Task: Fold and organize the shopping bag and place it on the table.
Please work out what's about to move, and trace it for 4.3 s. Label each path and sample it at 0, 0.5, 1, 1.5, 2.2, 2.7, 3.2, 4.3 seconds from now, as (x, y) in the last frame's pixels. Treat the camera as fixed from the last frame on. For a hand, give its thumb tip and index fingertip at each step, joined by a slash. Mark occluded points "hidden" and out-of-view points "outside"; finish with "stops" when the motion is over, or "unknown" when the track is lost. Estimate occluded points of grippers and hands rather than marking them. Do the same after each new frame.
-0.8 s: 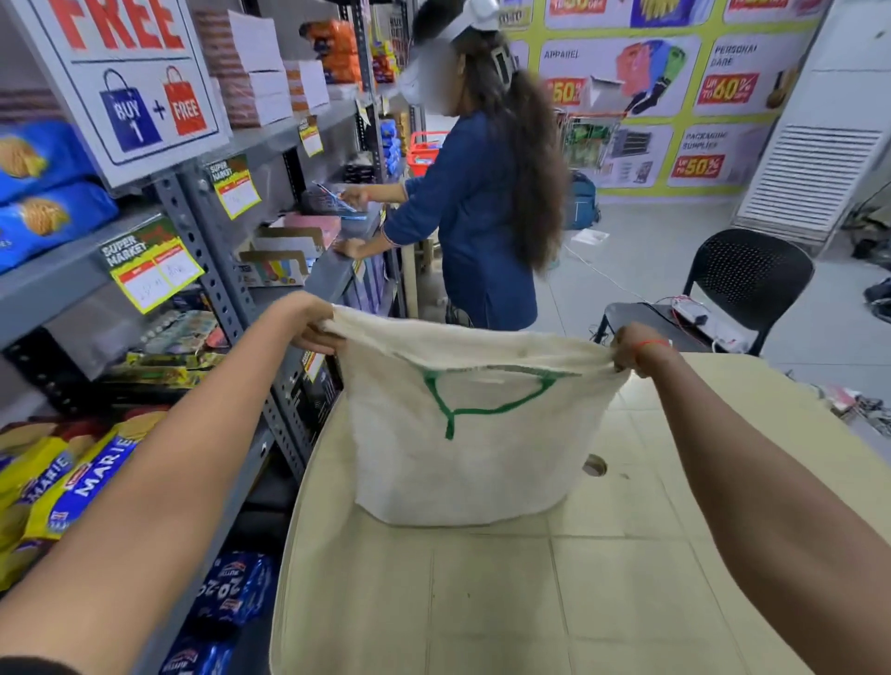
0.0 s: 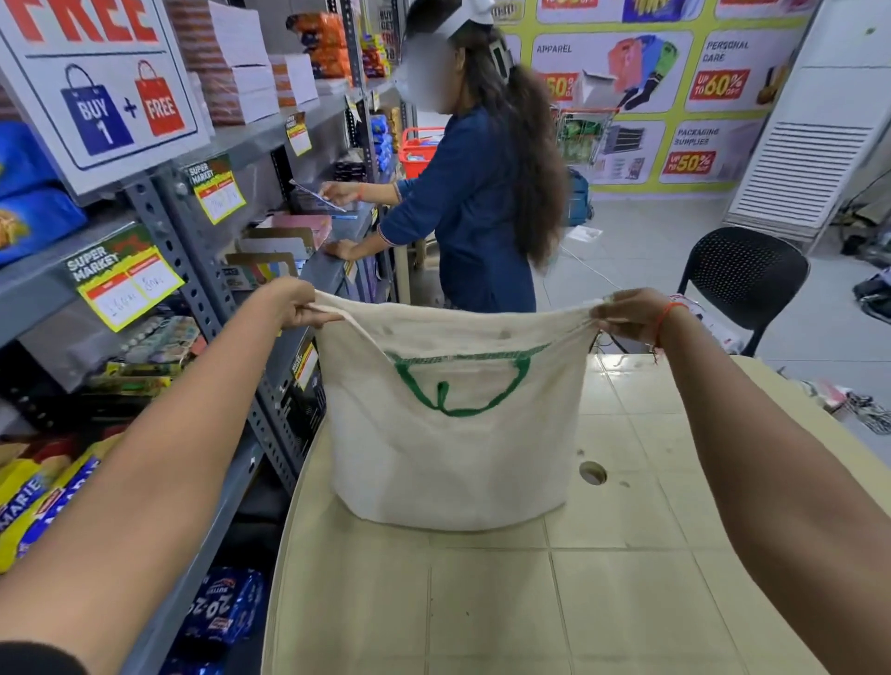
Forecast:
white cloth shopping bag with green handles: (454, 418) (466, 339) (453, 499) (444, 489) (444, 493) (449, 510) (487, 548) (486, 501)
left hand: (310, 299)/(306, 298) (272, 296)/(302, 281) (287, 566)/(298, 580) (315, 444)/(321, 450) (359, 613)/(358, 577) (429, 622)/(417, 604) outside/(424, 664) (458, 468)/(432, 429)
right hand: (599, 311)/(606, 303) (650, 282)/(630, 267) (618, 501)/(617, 514) (557, 406)/(556, 406) (485, 510)/(483, 482) (446, 536)/(444, 521) outside/(509, 652) (526, 442)/(539, 419)

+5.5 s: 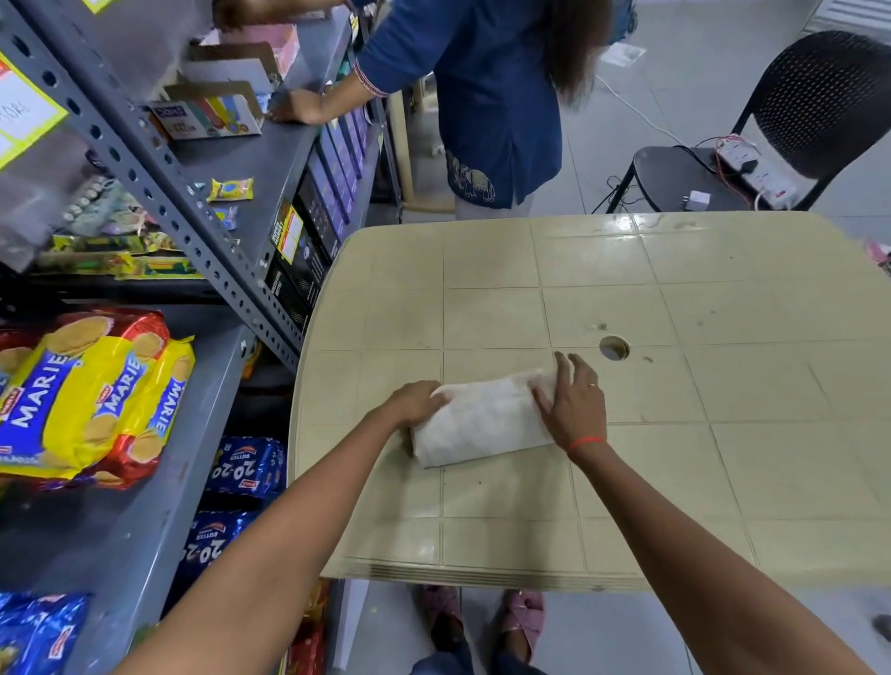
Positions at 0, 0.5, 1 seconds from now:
white cloth shopping bag with green handles: (484, 418) (471, 418) (389, 461)
left hand: (450, 394)/(441, 399) (470, 438)/(460, 399) (385, 485)/(366, 427)
right hand: (530, 386)/(556, 358) (485, 427)/(484, 388) (402, 474)/(400, 436)

